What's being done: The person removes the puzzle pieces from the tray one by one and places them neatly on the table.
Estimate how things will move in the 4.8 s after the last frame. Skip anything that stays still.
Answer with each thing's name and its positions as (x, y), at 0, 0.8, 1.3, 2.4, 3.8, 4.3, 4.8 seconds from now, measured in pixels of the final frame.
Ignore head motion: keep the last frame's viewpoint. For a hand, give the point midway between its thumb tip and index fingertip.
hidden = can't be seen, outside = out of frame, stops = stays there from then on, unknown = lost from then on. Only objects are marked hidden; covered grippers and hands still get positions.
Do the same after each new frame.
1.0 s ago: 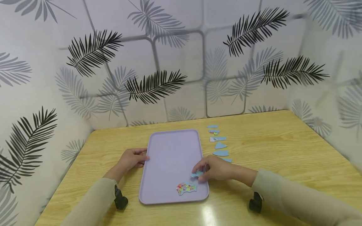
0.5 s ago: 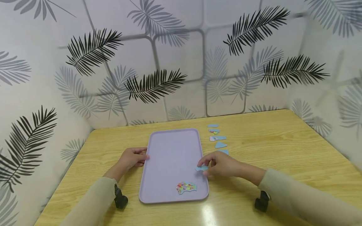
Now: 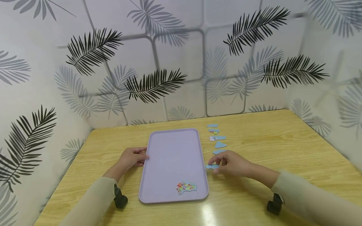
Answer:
small light blue puzzle piece: (213, 167) (224, 166) stops
right hand: (210, 164) (220, 163) (220, 163) (220, 164) (217, 159) (207, 161) (197, 168)

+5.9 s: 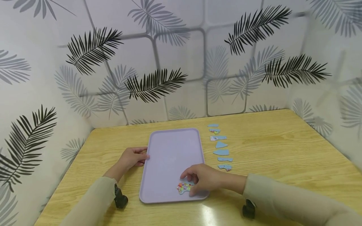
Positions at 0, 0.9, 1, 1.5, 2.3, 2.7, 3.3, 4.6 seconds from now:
large multicolored puzzle piece: (186, 187) (186, 189) (186, 189) (186, 189) (186, 189) (185, 186) (190, 180) (218, 177)
right hand: (186, 181) (186, 183) (185, 183) (186, 184) (185, 183) (184, 181) (188, 175) (215, 171)

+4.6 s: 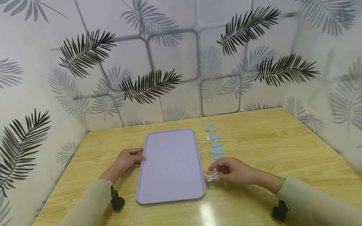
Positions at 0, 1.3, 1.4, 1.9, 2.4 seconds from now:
large multicolored puzzle piece: (214, 175) (225, 177) stops
right hand: (211, 170) (221, 171) stops

